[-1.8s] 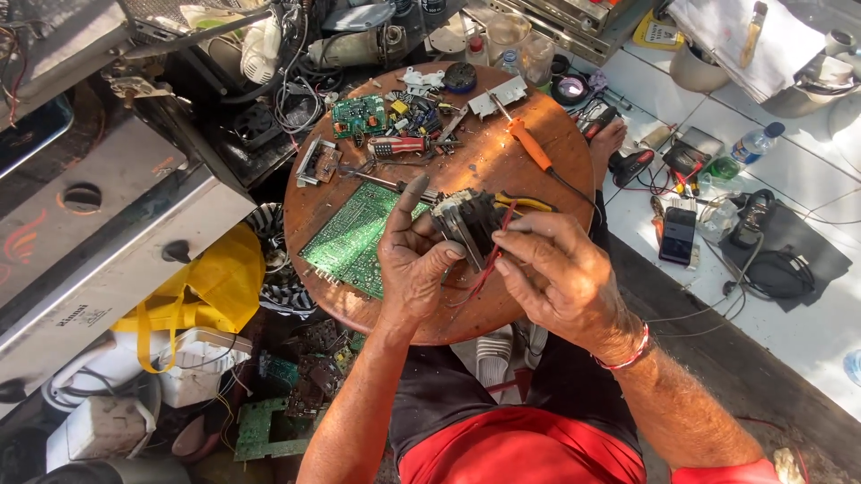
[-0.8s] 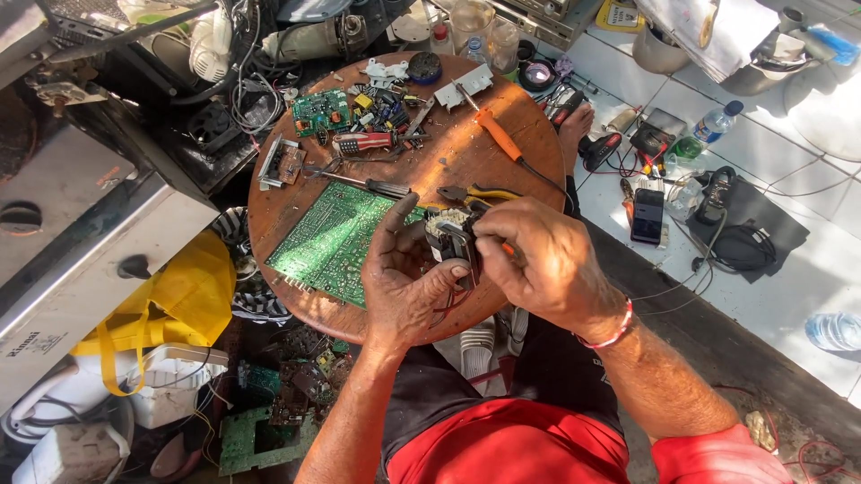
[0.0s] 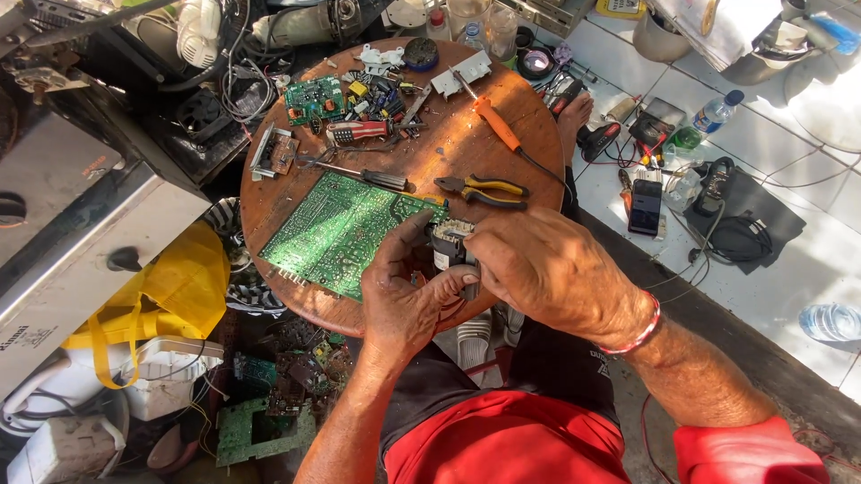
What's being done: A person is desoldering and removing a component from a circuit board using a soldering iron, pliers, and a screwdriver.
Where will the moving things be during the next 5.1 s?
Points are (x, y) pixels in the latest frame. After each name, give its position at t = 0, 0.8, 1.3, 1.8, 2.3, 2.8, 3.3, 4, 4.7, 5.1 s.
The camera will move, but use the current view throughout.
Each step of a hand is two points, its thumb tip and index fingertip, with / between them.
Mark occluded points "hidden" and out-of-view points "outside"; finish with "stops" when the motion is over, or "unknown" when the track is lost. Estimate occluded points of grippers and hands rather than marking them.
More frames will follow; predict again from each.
black flyback transformer with red wires: (453, 247) (410, 222) (416, 227) (450, 231) (442, 244) (430, 254) (408, 250) (453, 281) (424, 299) (433, 352)
left hand: (470, 264)/(429, 212) (388, 219)/(406, 218) (387, 228)/(428, 228) (451, 249)/(452, 214) (468, 246)/(428, 200) (448, 265)/(419, 208) (434, 262)/(401, 206) (416, 251)/(407, 267) (395, 254)/(414, 224) (416, 270)/(441, 324)
right hand: (484, 245)/(463, 238) (468, 292)/(473, 216) (475, 244)/(472, 237) (453, 182)/(448, 193) (459, 197)/(454, 188) (494, 134)/(483, 139) (502, 183)/(518, 156) (447, 215)/(451, 210) (484, 445)/(465, 410) (432, 314)/(412, 262)

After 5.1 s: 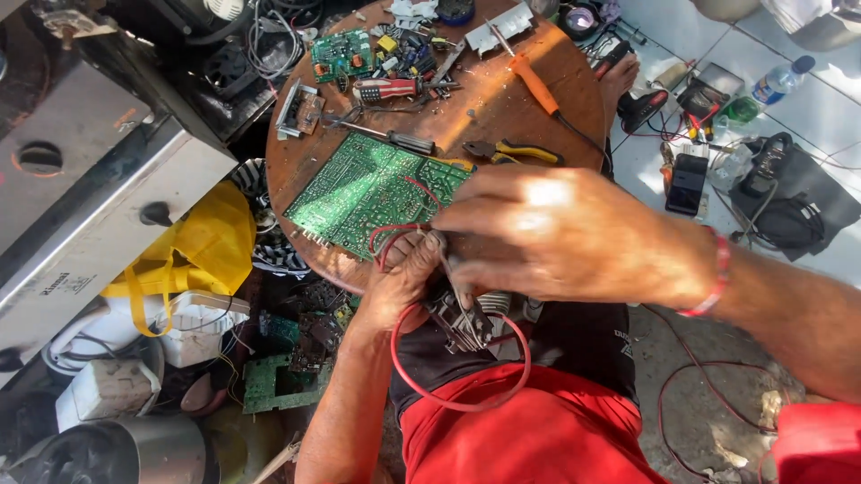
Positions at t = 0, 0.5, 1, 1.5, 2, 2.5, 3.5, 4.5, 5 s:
black flyback transformer with red wires: (460, 317) (456, 332) (461, 356) (461, 354) (434, 338) (452, 335) (463, 331) (476, 319) (476, 316)
orange-handled needle-nose pliers: (507, 209) (507, 209) (507, 209) (494, 198) (523, 219) (529, 236) (503, 251) (492, 262) (496, 253)
left hand: (445, 232)/(468, 290) (443, 247)/(458, 291) (467, 294)/(459, 283) (468, 281)/(476, 295) (424, 264)/(437, 287) (449, 263)/(456, 281) (470, 269)/(481, 277) (488, 261)/(481, 290) (481, 247)/(481, 259)
right hand: (462, 279)/(443, 223) (453, 278)/(448, 215) (477, 264)/(475, 268) (490, 226)/(501, 189) (535, 217)/(532, 219) (516, 272)/(507, 246) (515, 247)/(507, 210) (521, 251)/(492, 224) (499, 261)/(492, 228)

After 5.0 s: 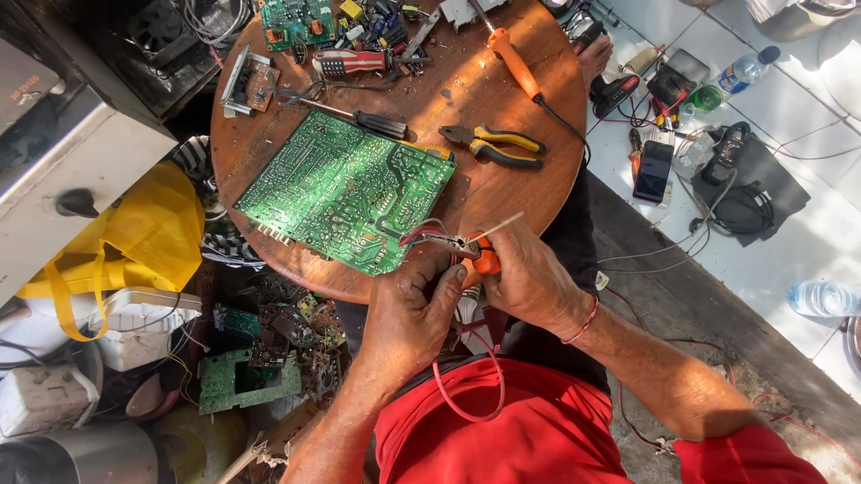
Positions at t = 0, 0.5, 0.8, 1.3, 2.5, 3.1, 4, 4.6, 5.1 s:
black flyback transformer with red wires: (460, 329) (417, 352) (414, 329) (455, 285) (524, 165) (583, 109) (580, 130) (574, 136) (571, 145)
orange-handled needle-nose pliers: (478, 254) (500, 212) (482, 208) (512, 220) stops
left hand: (465, 254)/(464, 266) (426, 265)/(432, 285) (377, 235)/(398, 222) (363, 194)/(387, 169) (225, 201)/(198, 153) (519, 176)/(496, 151) (562, 174)/(549, 172) (556, 182)/(548, 176) (553, 193)/(544, 185)
right hand: (479, 260)/(472, 227) (499, 229)/(507, 198) (482, 229)/(483, 193) (430, 313)/(451, 232) (525, 191)/(557, 118) (561, 157)/(637, 71) (577, 146)/(622, 101) (567, 180)/(600, 115) (578, 172)/(594, 127)

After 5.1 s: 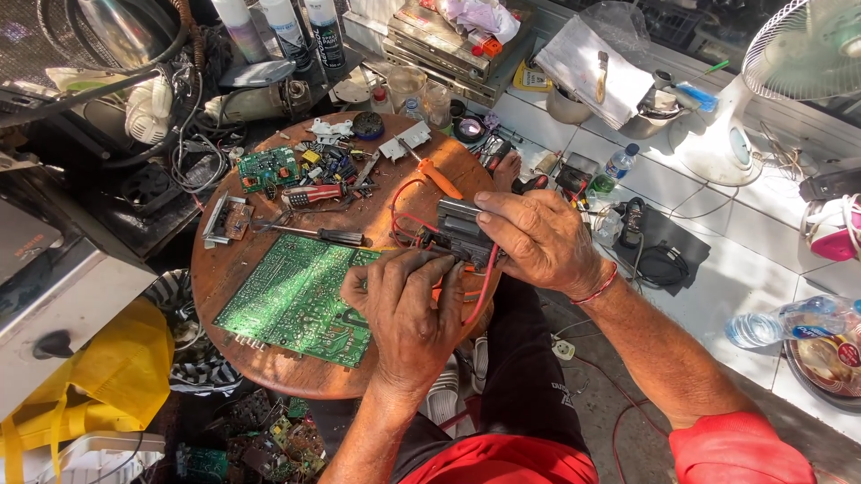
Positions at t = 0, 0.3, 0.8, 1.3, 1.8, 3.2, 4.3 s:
black flyback transformer with red wires: (464, 231) (464, 232) (462, 237) (467, 294) (452, 275) (479, 290) (474, 287)
left hand: (458, 263)/(450, 259) (462, 268)/(451, 266) (463, 272)/(454, 267) (449, 296)/(462, 263) (445, 306)/(428, 269) (472, 315)/(449, 285) (467, 313)/(468, 290)
right hand: (479, 249)/(475, 218) (477, 246)/(476, 221) (483, 260)/(477, 230) (506, 287)/(485, 293) (493, 243)/(501, 219) (486, 253)/(472, 248) (476, 247)/(465, 241)

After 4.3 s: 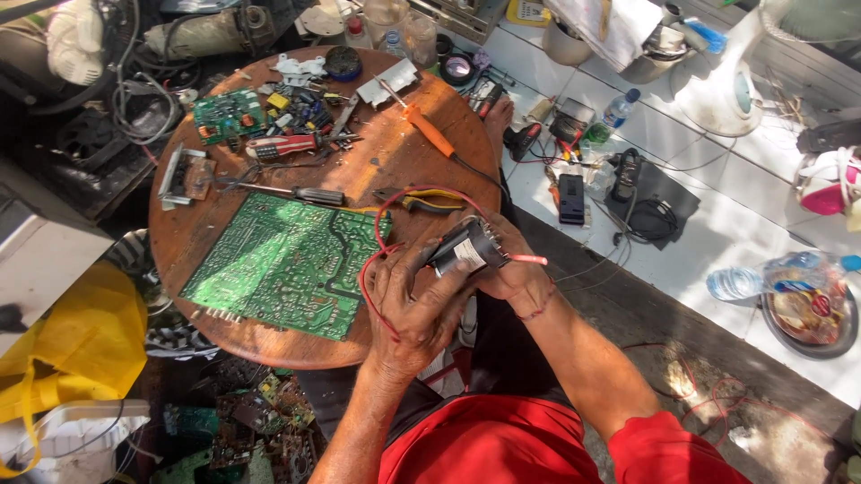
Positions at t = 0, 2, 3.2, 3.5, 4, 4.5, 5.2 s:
black flyback transformer with red wires: (467, 250) (281, 106) stops
large green and tan circuit board: (287, 262) (287, 262) (291, 261) (280, 240) (184, 237) (245, 249) (281, 262)
right hand: (473, 212)/(460, 205) (534, 294)/(525, 298) (482, 355)/(474, 356) (483, 360)/(473, 359) (480, 363)/(471, 363) (475, 359)/(467, 359) (470, 359)/(462, 360)

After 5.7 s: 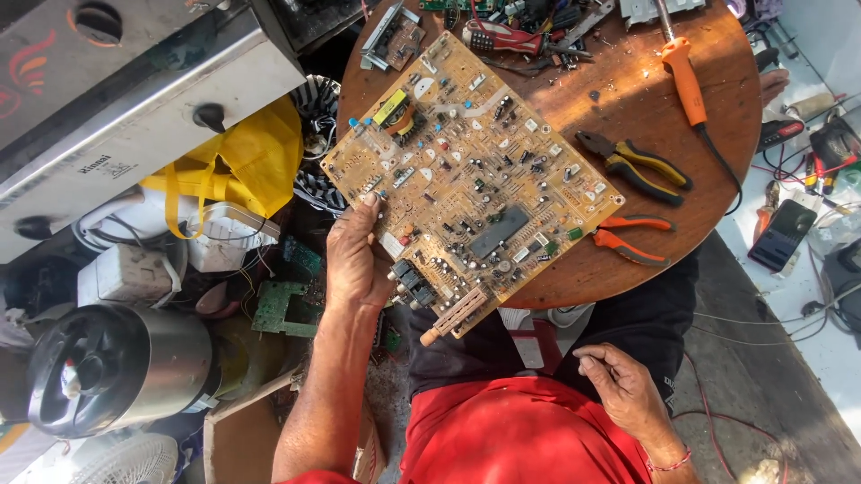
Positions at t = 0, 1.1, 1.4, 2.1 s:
large green and tan circuit board: (471, 177) (489, 221) (471, 217) (450, 264)
left hand: (369, 200)/(369, 198) (450, 196)/(455, 190) (437, 191)/(432, 157) (459, 301)/(428, 268)
right hand: (586, 361)/(574, 356) (586, 279)/(578, 251) (561, 278)/(552, 258) (544, 336)/(502, 319)

